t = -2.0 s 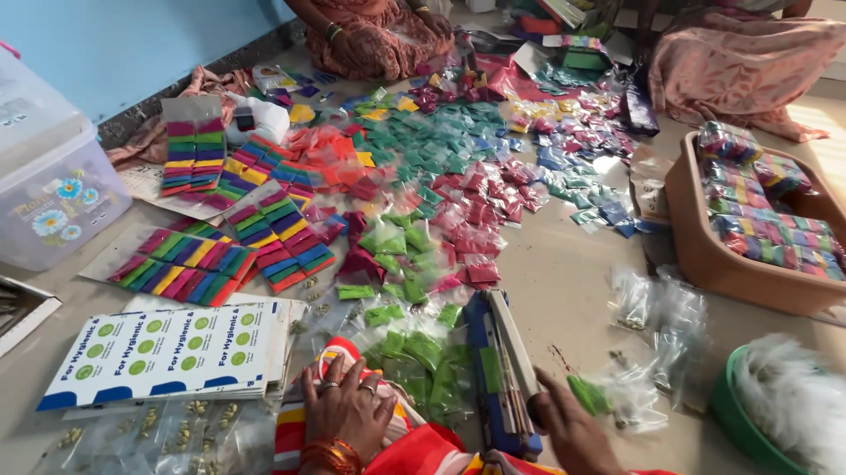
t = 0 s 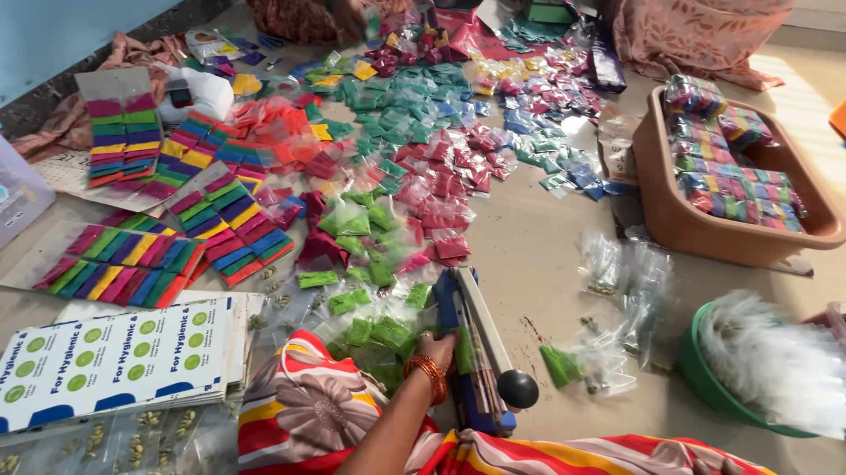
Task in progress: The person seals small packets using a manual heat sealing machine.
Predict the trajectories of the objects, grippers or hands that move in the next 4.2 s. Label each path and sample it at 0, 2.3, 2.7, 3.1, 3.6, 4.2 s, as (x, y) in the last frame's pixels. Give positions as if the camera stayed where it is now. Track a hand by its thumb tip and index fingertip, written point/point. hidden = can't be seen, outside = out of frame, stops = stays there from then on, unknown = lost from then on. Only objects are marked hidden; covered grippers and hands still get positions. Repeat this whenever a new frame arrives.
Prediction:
blue manual heat sealer with lever: (478, 346) (480, 340) (479, 323) stops
small green powder packet: hidden (426, 272) (499, 358) (514, 349) (515, 350) (551, 372)
left hand: (456, 329)/(448, 336) (414, 260)/(422, 261) (491, 350)/(494, 341) (498, 349)/(507, 341) (492, 341)/(510, 334) (541, 377)/(547, 362)

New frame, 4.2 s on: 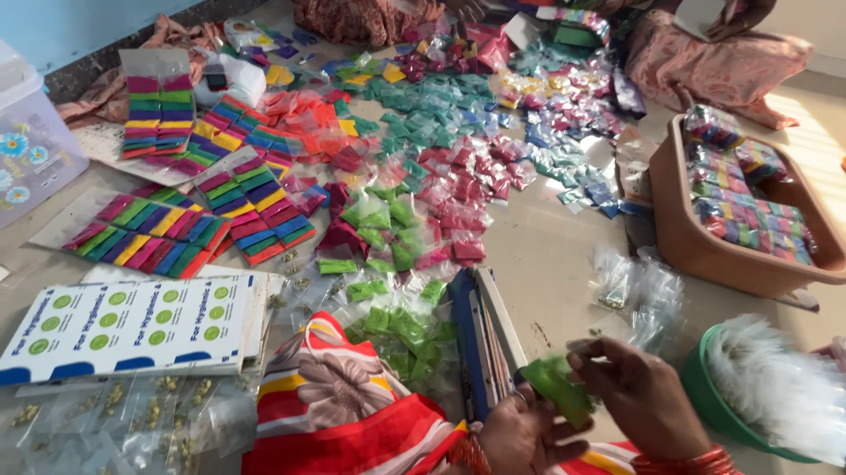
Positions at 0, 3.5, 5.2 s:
small green powder packet: (559, 389) (400, 305) hidden
left hand: (548, 394)/(554, 379) (374, 301)/(372, 294) unknown

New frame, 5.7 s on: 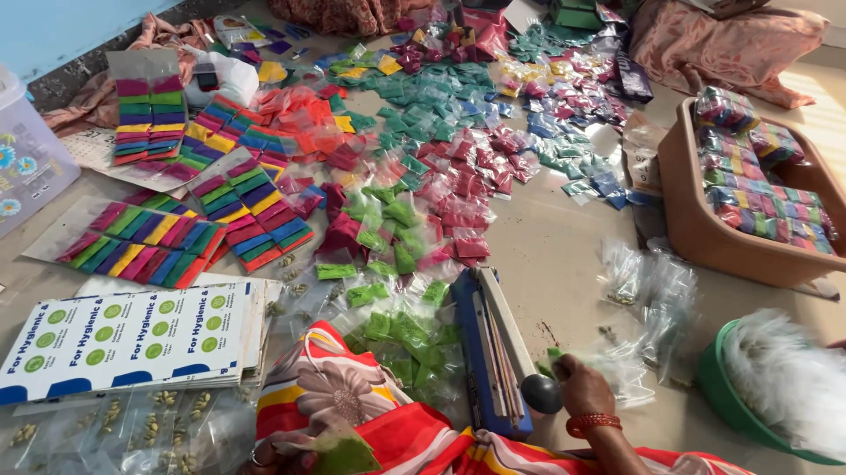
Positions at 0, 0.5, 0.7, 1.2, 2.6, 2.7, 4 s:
small green powder packet: hidden hidden (365, 446) (348, 451) (332, 451) (332, 451) (354, 439)
right hand: (558, 367)/(559, 364) (609, 340)/(607, 331) (505, 394)/(500, 367) (380, 466)/(386, 453) (562, 373)/(559, 358) (568, 375)/(565, 365) (413, 435)/(409, 399)

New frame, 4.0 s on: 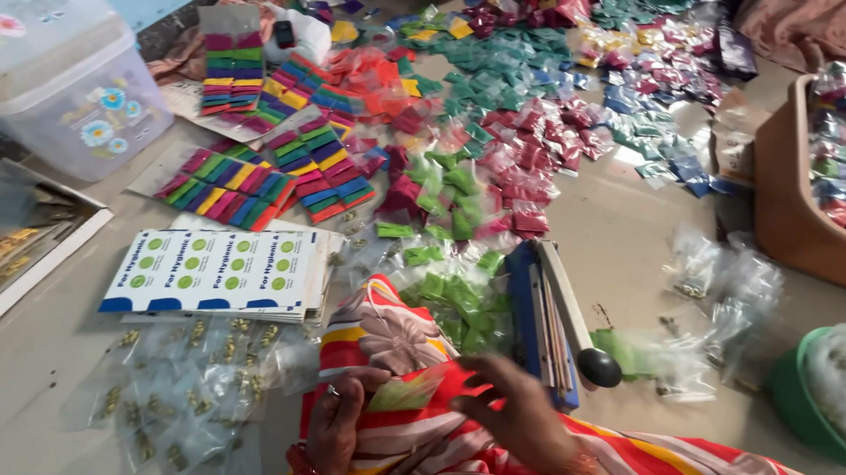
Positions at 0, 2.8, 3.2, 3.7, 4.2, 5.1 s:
small green powder packet: hidden (421, 167) (570, 266) (614, 343) (633, 292) (526, 325)
left hand: (360, 387)/(379, 379) (423, 180)/(422, 180) (535, 254)/(540, 250) (586, 343)/(589, 322) (488, 286)/(481, 261) (513, 314)/(505, 319)

